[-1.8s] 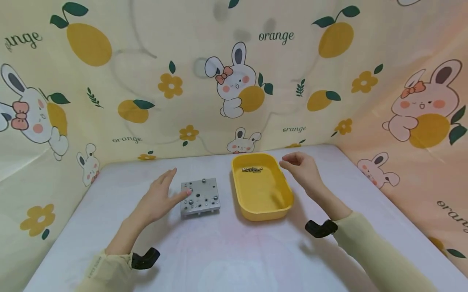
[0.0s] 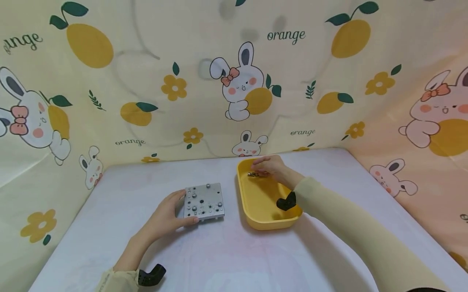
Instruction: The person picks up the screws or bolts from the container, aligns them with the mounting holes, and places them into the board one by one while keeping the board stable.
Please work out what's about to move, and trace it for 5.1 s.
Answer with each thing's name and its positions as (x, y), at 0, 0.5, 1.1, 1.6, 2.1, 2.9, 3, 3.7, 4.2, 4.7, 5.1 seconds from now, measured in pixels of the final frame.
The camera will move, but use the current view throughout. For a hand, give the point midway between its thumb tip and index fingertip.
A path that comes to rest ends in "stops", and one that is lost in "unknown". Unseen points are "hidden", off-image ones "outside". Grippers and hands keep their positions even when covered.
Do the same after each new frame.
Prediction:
small silver screw: hidden hidden hidden (243, 183) (243, 184) (243, 185) (243, 182) (216, 183) (203, 198) stops
right hand: (256, 165) (255, 170) (250, 177) (248, 184) (247, 185) (247, 187) (248, 184) (219, 183) (207, 195) stops

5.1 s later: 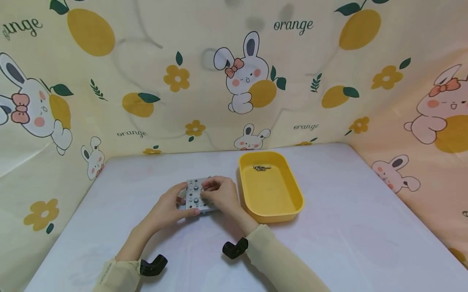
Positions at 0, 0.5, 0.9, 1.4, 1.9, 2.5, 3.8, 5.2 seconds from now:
small silver screw: hidden hidden hidden hidden hidden hidden (253, 170) (255, 154)
right hand: (206, 189) (208, 189) (207, 190) (210, 183) (241, 147) (265, 146) (257, 169) (258, 154)

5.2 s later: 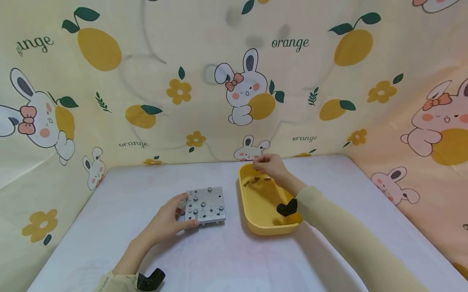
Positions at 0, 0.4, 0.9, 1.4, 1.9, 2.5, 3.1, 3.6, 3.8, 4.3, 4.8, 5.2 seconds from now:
small silver screw: (254, 165) (240, 166) (207, 195) (205, 208) (204, 211) (205, 212) (204, 216) stops
right hand: (258, 165) (242, 163) (210, 192) (209, 206) (207, 210) (208, 211) (217, 199) (254, 165) (253, 168) (253, 178) (248, 186) (250, 181)

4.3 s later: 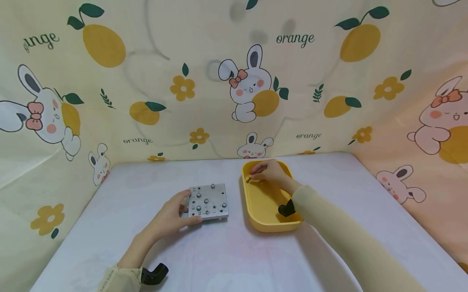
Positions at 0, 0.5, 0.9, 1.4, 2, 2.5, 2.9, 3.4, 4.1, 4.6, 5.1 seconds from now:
small silver screw: (248, 180) (248, 182) (248, 177) (232, 169) (192, 209) (190, 211) stops
right hand: (256, 175) (251, 183) (253, 178) (235, 169) (196, 208) (196, 209) (196, 210) (204, 198) (262, 157) (255, 171) (252, 181)

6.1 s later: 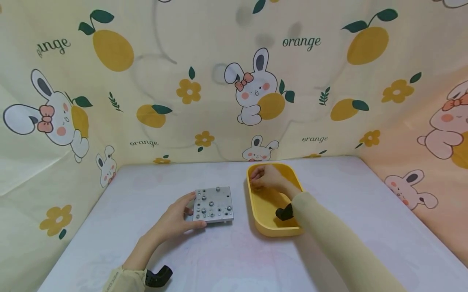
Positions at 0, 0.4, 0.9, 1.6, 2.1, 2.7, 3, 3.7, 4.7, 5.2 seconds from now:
small silver screw: (252, 181) (245, 171) (210, 198) (197, 198) (197, 200) (197, 200) (199, 199) (198, 205) stops
right hand: (256, 181) (246, 168) (214, 198) (202, 196) (202, 198) (201, 200) (204, 197) (266, 152) (263, 175) (260, 180)

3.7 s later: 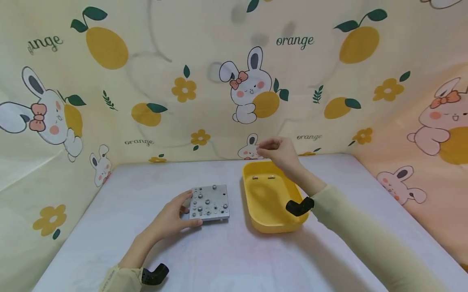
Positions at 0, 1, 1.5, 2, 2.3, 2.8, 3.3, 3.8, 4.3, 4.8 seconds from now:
small silver screw: (255, 178) (255, 178) (251, 179) (250, 181) (250, 181) (251, 169) (219, 190) (214, 203) (214, 206) (214, 207)
right hand: (261, 150) (259, 173) (255, 178) (253, 181) (254, 180) (253, 169) (225, 187) (218, 202) stops

